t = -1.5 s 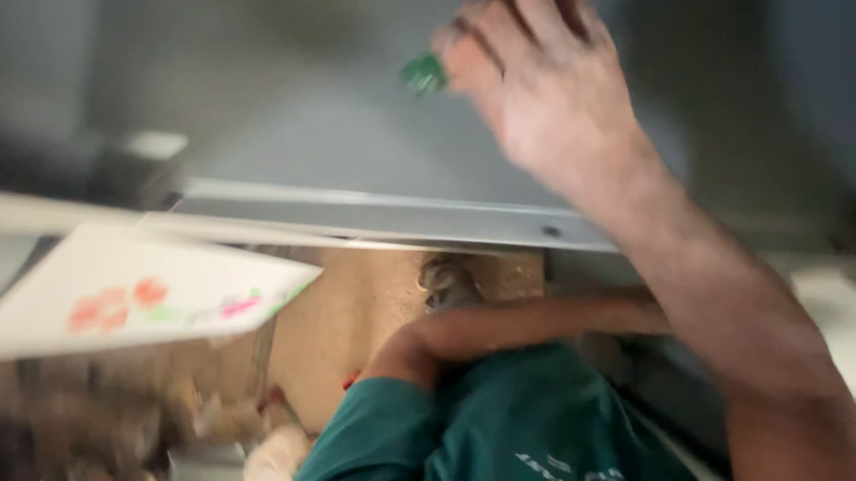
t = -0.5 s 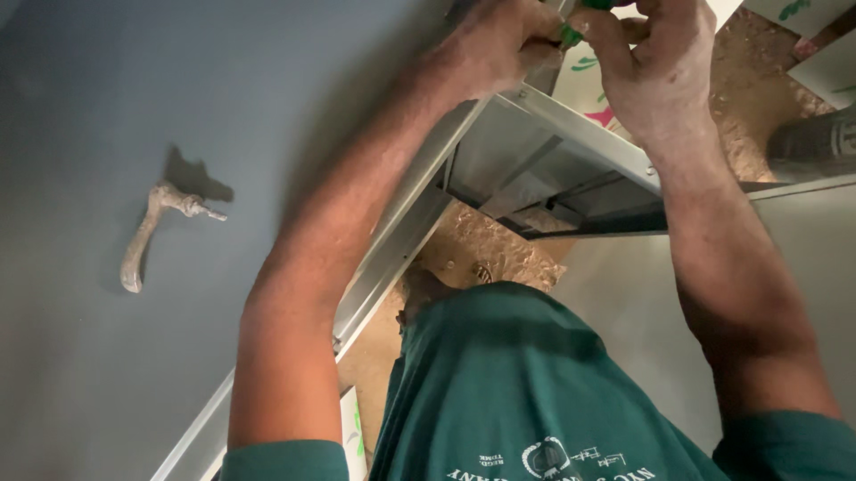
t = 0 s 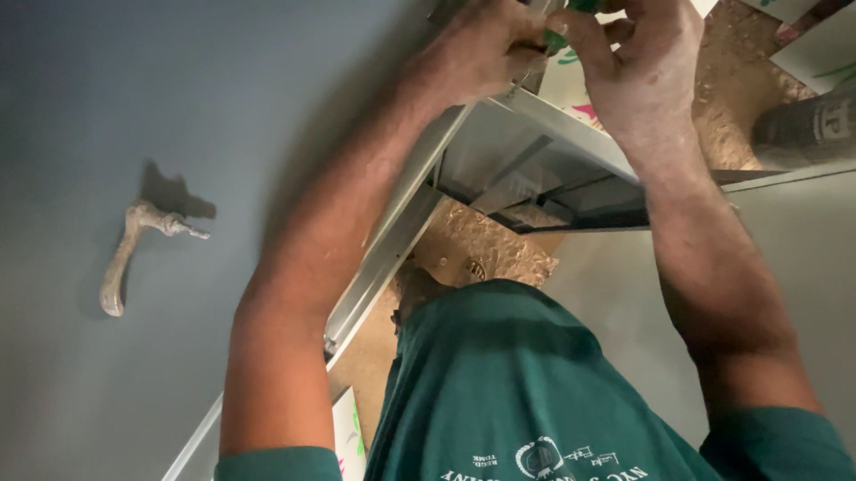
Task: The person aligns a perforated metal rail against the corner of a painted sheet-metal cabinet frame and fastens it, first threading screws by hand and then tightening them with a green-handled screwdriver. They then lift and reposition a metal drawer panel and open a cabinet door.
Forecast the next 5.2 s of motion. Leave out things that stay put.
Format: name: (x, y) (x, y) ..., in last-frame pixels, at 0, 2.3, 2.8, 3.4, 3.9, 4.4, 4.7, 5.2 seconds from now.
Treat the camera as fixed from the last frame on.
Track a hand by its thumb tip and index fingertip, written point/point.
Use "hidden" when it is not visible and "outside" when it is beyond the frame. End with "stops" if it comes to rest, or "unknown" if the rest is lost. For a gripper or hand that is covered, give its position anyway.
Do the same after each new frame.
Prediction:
green-handled screwdriver: (559, 33) (536, 25) (540, 31) (551, 26) (529, 26) (532, 34) (528, 40) (550, 32)
left hand: (538, 64)/(537, 63) (528, 75)/(525, 62) (533, 81)/(534, 62) (526, 85)/(531, 71) (519, 85)/(518, 61) (513, 96)/(506, 77) (516, 96)/(499, 80) (520, 91)/(518, 79)
right hand: (574, 20)/outside (561, 27)/(569, 21) (544, 37)/(554, 15) (529, 39)/(539, 4) (501, 46)/outside (513, 44)/(517, 6) (520, 54)/(526, 4) (528, 46)/(552, 7)

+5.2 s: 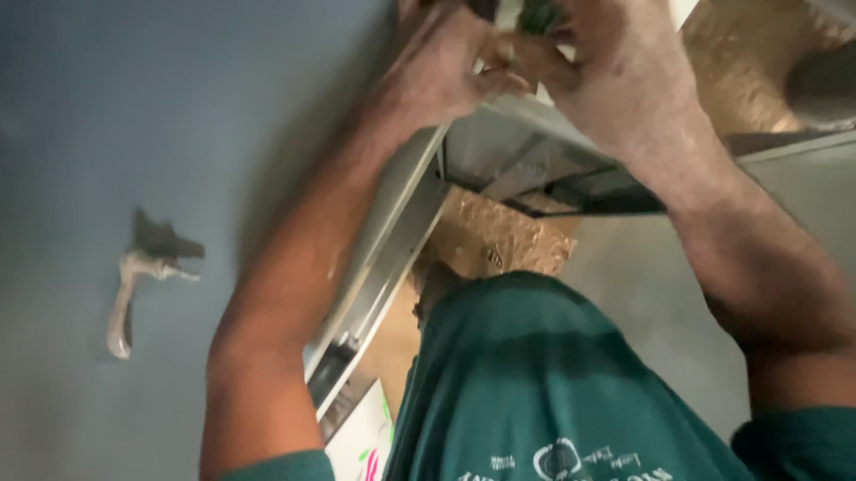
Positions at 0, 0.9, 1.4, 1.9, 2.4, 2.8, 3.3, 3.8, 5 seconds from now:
green-handled screwdriver: (534, 23) (522, 25) (515, 35) (508, 45) (507, 11) (590, 299) (375, 421) (382, 375) (343, 266)
metal cabinet door with pink flower and green leaves: (548, 166) (548, 166) (548, 166) (548, 166) (555, 178) (466, 191) (430, 190) (436, 176) (436, 176)
left hand: (511, 84)/(508, 71) (510, 81)/(498, 71) (507, 82)/(505, 46) (509, 81)/(501, 71) (524, 18)/(524, 10) (563, 322)/(566, 275) (400, 393)/(394, 389) (393, 360)/(391, 346) (375, 309)/(323, 246)

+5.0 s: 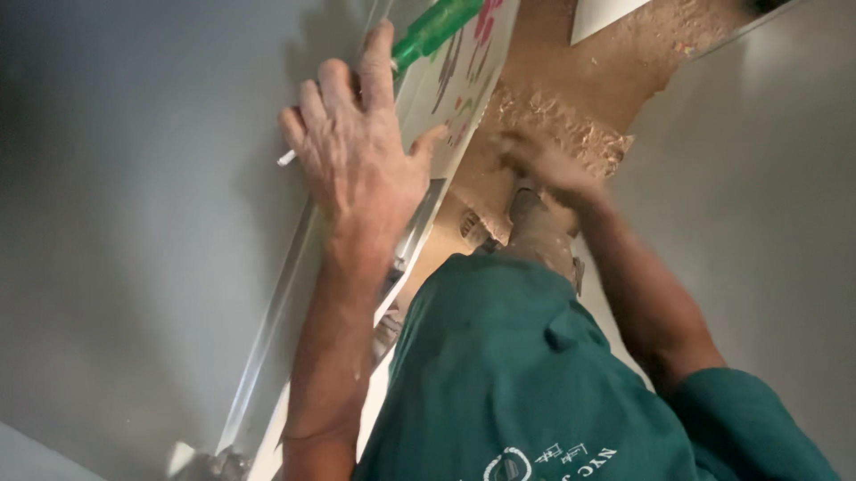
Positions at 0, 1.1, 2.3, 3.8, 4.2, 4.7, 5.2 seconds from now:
green-handled screwdriver: (399, 59) (396, 44) (393, 60) outside outside outside hidden
small wooden-handled hammer: hidden hidden (465, 130) outside outside hidden hidden
left hand: (437, 130)/(374, 14) (418, 104)/(377, 22) (425, 102)/(379, 44) (235, 28)/outside outside outside outside
right hand: (509, 149)/(498, 133) (473, 142)/(458, 128) (461, 138)/(445, 125) outside outside outside outside

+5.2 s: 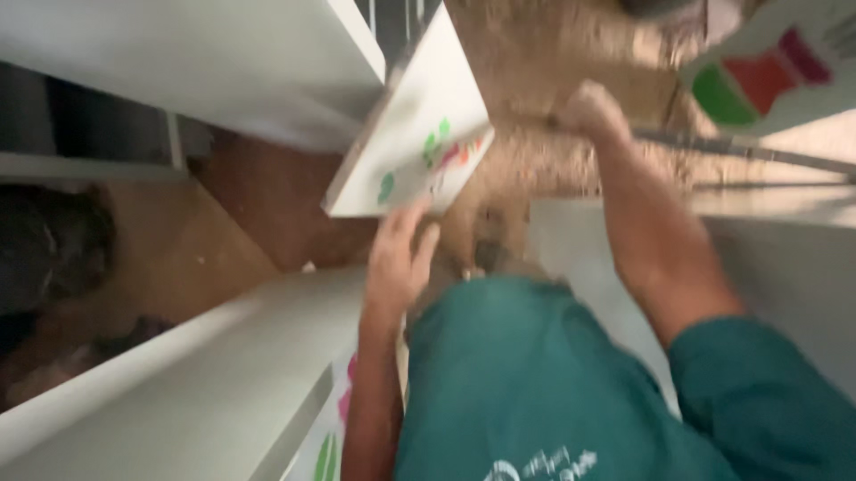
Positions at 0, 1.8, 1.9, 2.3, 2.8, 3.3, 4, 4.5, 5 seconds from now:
round metal can with a hole in the top: hidden hidden outside outside outside outside (621, 139) (530, 375) outside
left hand: (434, 231)/(428, 201) (574, 63)/(571, 47) (580, 50)/(568, 38) outside/(584, 16) (587, 42)/(595, 14) (572, 106)/(598, 54) (503, 280)/(528, 226) (504, 408)/(516, 369) outside

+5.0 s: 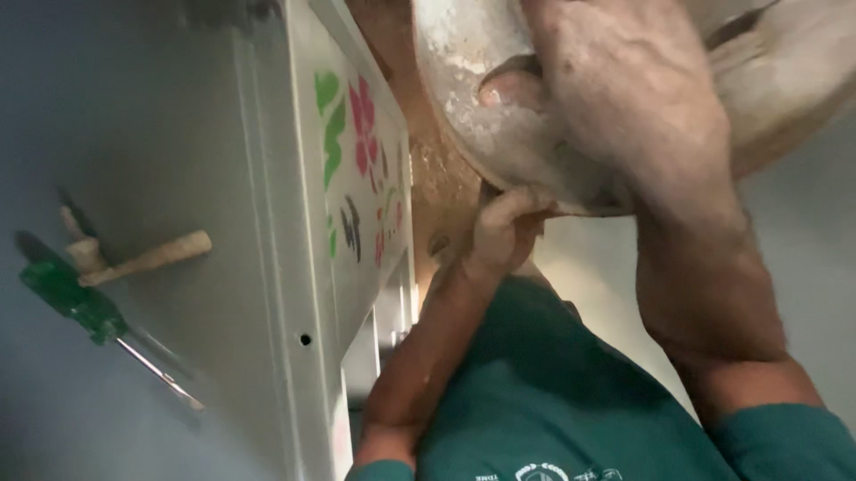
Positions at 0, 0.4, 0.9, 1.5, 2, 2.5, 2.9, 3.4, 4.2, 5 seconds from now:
round metal can with a hole in the top: (615, 80) (574, 160) (518, 249) (486, 258) (458, 256) stops
left hand: (533, 202)/(549, 198) (520, 264)/(525, 243) (498, 309)/(492, 297) (473, 300)/(464, 288) (440, 300)/(437, 294) (490, 268)/(491, 261) (547, 326)/(554, 323) (559, 437)/(560, 442) outside outside
right hand: (497, 73)/outside (503, 211)/(527, 173) (477, 286)/(485, 253) (453, 283)/(456, 261) (451, 275)/(452, 253) (496, 297)/(497, 278) (521, 372)/(524, 357) (500, 402)/(509, 386) outside outside

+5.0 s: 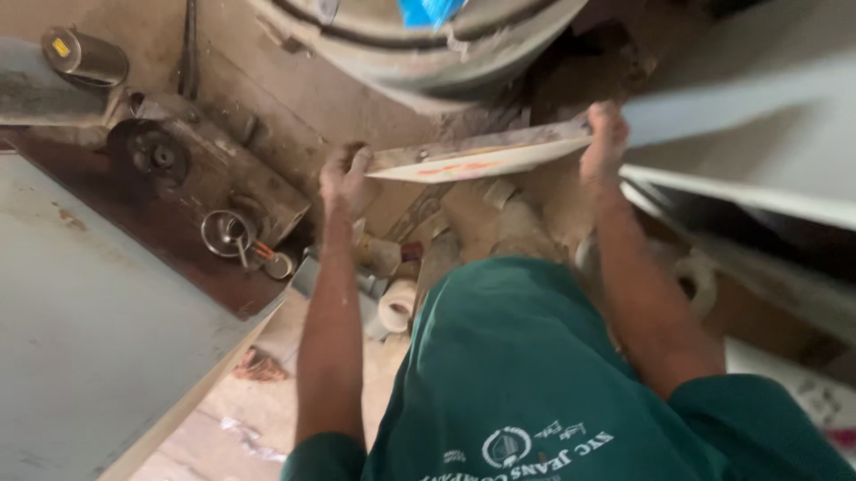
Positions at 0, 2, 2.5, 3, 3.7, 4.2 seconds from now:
metal door panel with orange flower: (475, 156) outside outside outside outside outside
left hand: (370, 136)/(372, 128) (589, 327)/(552, 303) (807, 407)/(731, 354) outside outside outside
right hand: (597, 93)/(586, 100) outside outside unknown

